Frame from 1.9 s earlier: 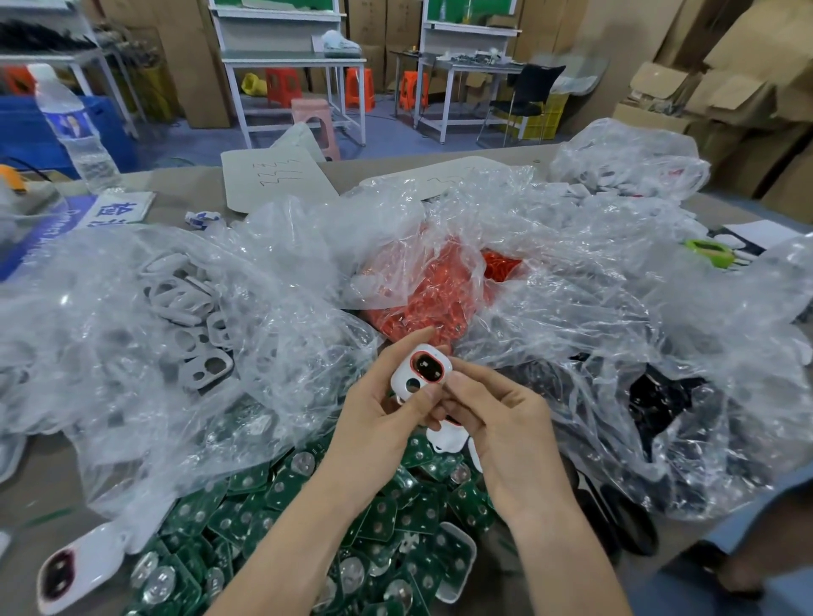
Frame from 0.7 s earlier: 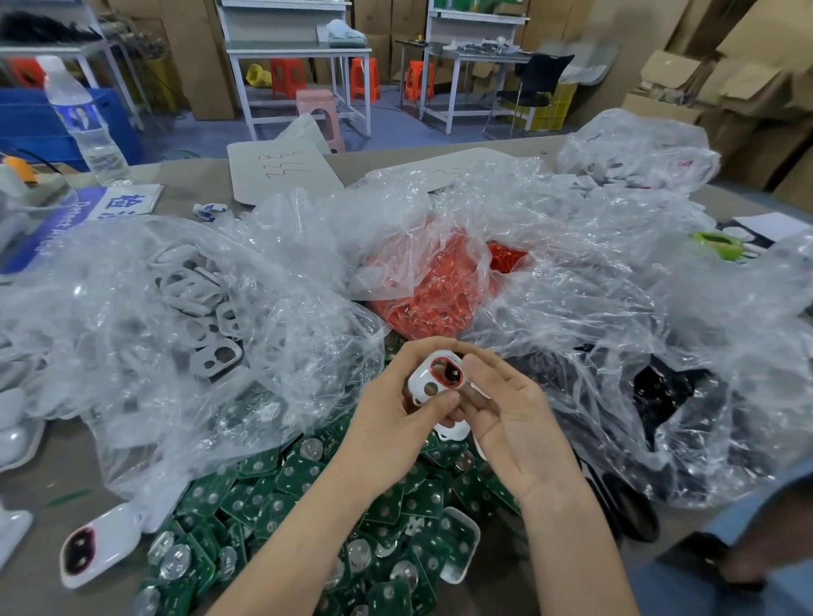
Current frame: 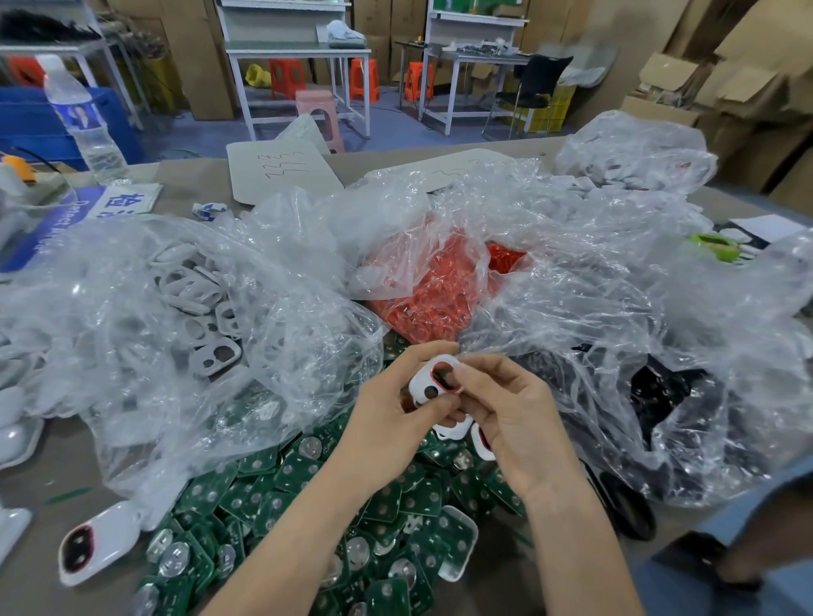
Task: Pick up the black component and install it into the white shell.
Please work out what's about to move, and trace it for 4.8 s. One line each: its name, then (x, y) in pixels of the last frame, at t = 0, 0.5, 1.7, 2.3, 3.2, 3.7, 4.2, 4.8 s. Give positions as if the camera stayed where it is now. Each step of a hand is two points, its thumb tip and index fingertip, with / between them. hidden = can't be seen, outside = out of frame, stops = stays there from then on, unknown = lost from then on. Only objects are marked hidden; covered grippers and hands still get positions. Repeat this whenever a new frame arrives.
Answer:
white plastic shell: (434, 381) (436, 396) (445, 381) (450, 386) (455, 388) (436, 389) (402, 377) (370, 369)
black oval component: (445, 376) hidden (458, 386) (462, 390) (465, 389) (448, 390) (408, 368) (367, 359)
left hand: (453, 397)/(461, 350) (462, 413)/(473, 367) (435, 381)/(447, 371) (440, 384)/(449, 383) (444, 379)/(447, 387) (443, 384)/(434, 363) (412, 380)/(425, 358) (368, 362)/(386, 351)
right hand: (453, 371)/(450, 366) (438, 385)/(440, 362) (450, 379)/(448, 375) (446, 390)/(453, 371) (460, 397)/(469, 364) (460, 395)/(449, 402) (488, 357)/(477, 356) (490, 260)/(480, 265)

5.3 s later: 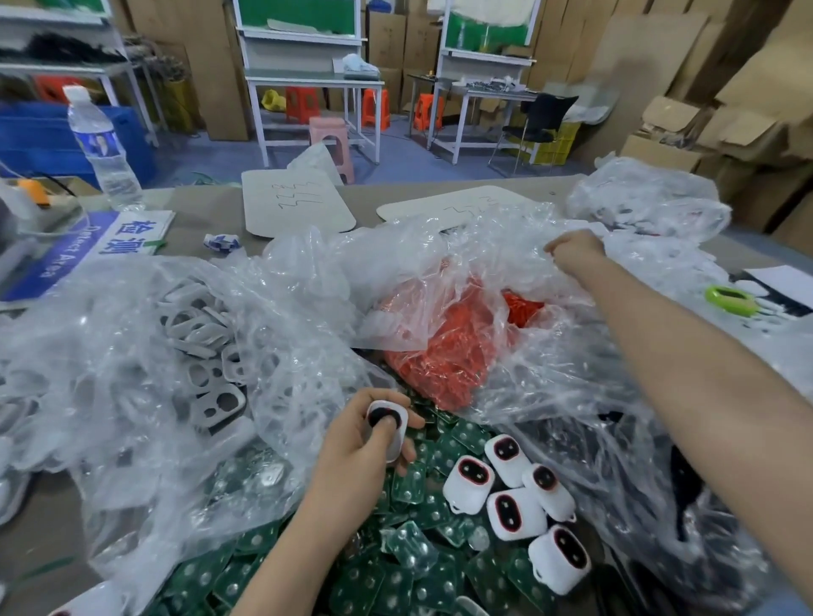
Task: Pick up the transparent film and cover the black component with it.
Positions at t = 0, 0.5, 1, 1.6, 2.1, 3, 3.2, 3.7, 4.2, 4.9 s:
white plastic shell: (386, 428) (388, 430) (379, 429) (381, 426) (378, 416) (404, 429) (416, 429) (416, 425) (431, 435) (434, 439)
black oval component: (384, 417) (384, 421) (376, 419) (377, 417) (379, 404) (395, 413) (404, 414) (412, 421) (419, 428) (423, 435)
left hand: (386, 417)/(407, 410) (385, 417)/(408, 414) (378, 420)/(402, 414) (380, 417)/(402, 410) (371, 397)/(398, 388) (398, 403)/(398, 392) (407, 417)/(426, 397) (433, 420)/(435, 428) (424, 427)/(429, 394) (434, 439)/(434, 422)
right hand: (558, 250)/(550, 250) (540, 259)/(532, 263) (534, 258)/(527, 256) (541, 264)/(535, 264) (541, 196)/(535, 190) (442, 438)/(433, 415) (442, 428)/(443, 423) (428, 428)/(432, 428) (442, 422)/(440, 423) (441, 428)/(451, 420)

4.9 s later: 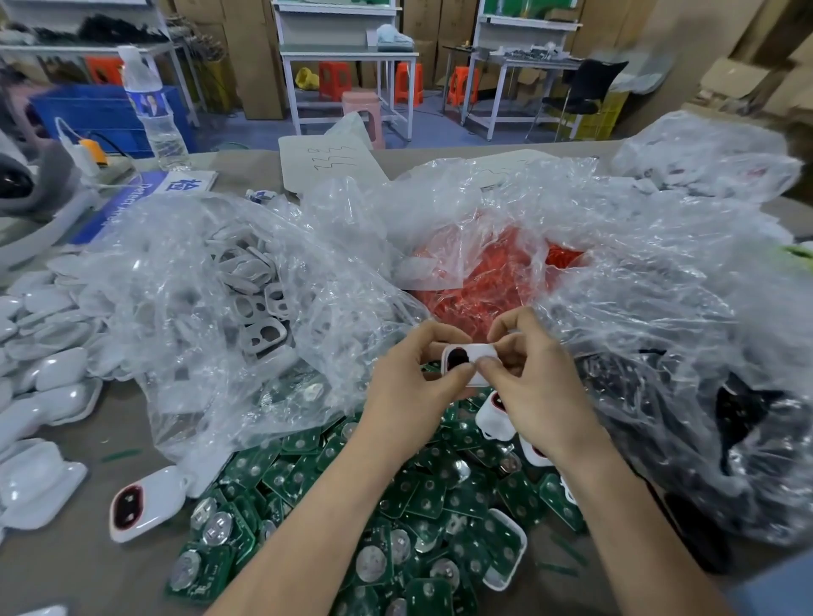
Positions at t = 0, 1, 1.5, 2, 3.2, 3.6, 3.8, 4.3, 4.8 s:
white plastic shell: (469, 365) (449, 372) (447, 371) (449, 372) (443, 364) (457, 372) (462, 378) (461, 377) (464, 372)
black oval component: (457, 361) (433, 369) (429, 368) (437, 378) (437, 372) (447, 377) (449, 384) (452, 381) (452, 375)
transparent film: hidden hidden (453, 213) (470, 338) (487, 361) (493, 361) (468, 370) stops
left hand: (468, 366)/(469, 348) (451, 366)/(459, 360) (450, 367)/(459, 359) (458, 342)/(470, 338) (429, 381)/(452, 343) (436, 388)/(469, 356) (436, 391)/(481, 362) (446, 388)/(491, 360) (451, 380)/(476, 350)
right hand: (476, 356)/(486, 344) (415, 261)/(402, 269) (432, 234)/(432, 220) (485, 332)/(469, 328) (497, 367)/(501, 355) (499, 348)/(495, 338) (474, 355)/(471, 346) (464, 360)/(456, 351) (478, 356)/(478, 333)

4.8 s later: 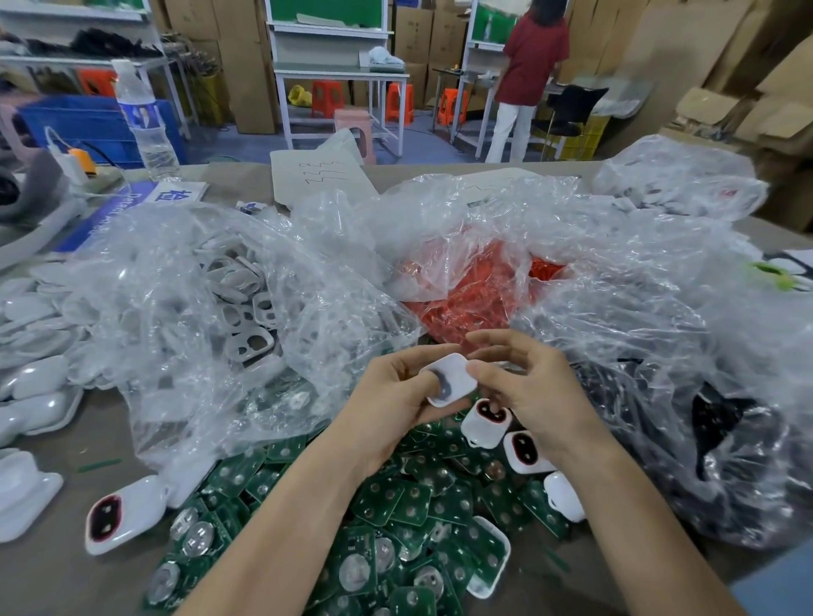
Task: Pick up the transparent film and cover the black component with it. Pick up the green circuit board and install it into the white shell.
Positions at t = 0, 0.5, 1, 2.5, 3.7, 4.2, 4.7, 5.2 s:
white plastic shell: (450, 380) (441, 380) (421, 369) (429, 374) (432, 385) stops
black oval component: (438, 384) hidden hidden (420, 380) (428, 394) hidden hidden hidden
transparent film: (450, 380) (441, 380) (421, 369) (429, 374) (432, 385) (429, 395) hidden hidden
green circuit board: hidden hidden hidden (463, 336) (476, 359) (444, 377) (436, 387) (436, 387)
left hand: (437, 389)/(462, 359) (441, 388)/(453, 365) (421, 371)/(429, 347) (415, 377)/(444, 358) (428, 374)/(445, 364) (423, 392)/(455, 371) stops
right hand: (463, 364)/(463, 342) (392, 282)/(383, 278) (352, 312)/(345, 317) (477, 358)/(449, 336) (476, 343)/(460, 338) (442, 372)/(446, 352) (437, 375)/(441, 362) (433, 374)/(438, 362)

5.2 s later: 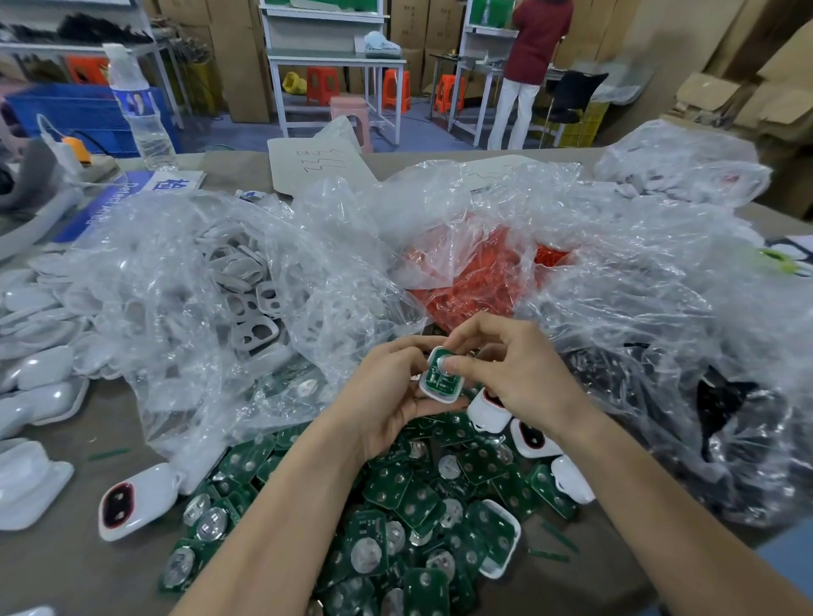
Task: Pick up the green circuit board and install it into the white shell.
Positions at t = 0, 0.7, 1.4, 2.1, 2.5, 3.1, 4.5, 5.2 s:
white plastic shell: (442, 376) (457, 361) (456, 357) (459, 346) (458, 354) (450, 358) (465, 331) (471, 343)
green circuit board: (443, 375) (458, 361) (456, 358) (459, 346) (458, 354) (450, 358) hidden hidden
left hand: (429, 376)/(459, 353) (456, 364)/(469, 339) (446, 361)/(451, 345) (461, 349)/(455, 332) (449, 356)/(462, 339) (446, 348)/(454, 343) (458, 341)/(466, 325) (471, 341)/(472, 341)
right hand: (440, 361)/(446, 349) (455, 348)/(461, 342) (461, 359)/(464, 350) (459, 353)/(456, 349) (453, 365)/(450, 357) (447, 366)/(438, 364) (482, 346)/(473, 332) (477, 352)/(477, 344)

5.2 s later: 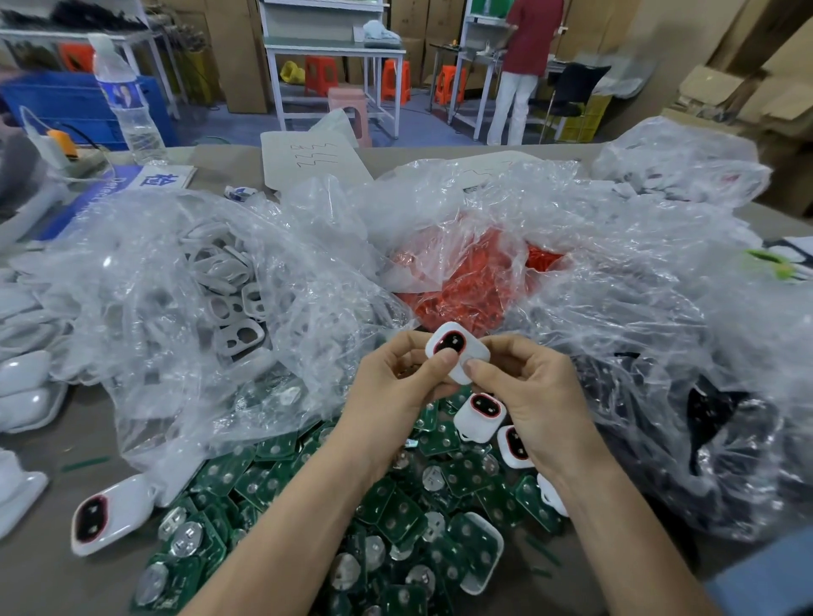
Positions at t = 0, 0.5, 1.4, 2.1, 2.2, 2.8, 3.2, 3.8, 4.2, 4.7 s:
white plastic shell: (457, 352) (461, 354) (470, 354) (446, 356) (451, 359) (452, 378) (454, 367) (446, 364) (446, 370) (456, 368)
green circuit board: hidden hidden hidden (446, 356) (451, 359) (452, 376) (454, 367) (447, 365) (447, 371) (456, 367)
left hand: (456, 351)/(458, 350) (460, 353)/(463, 357) (443, 341)/(467, 351) (456, 351)/(474, 359) (454, 359)/(465, 357) (452, 384)/(466, 366) (447, 375)/(460, 352) (444, 364)/(454, 363) (440, 361)/(446, 373) (443, 347)/(474, 348)
right hand: (463, 361)/(464, 353) (471, 363)/(465, 350) (475, 365)/(467, 348) (452, 385)/(461, 367) (464, 367)/(469, 345) (448, 385)/(443, 365) (452, 376)/(442, 370) (443, 373)/(430, 373) (442, 381)/(436, 383) (451, 374)/(454, 375)

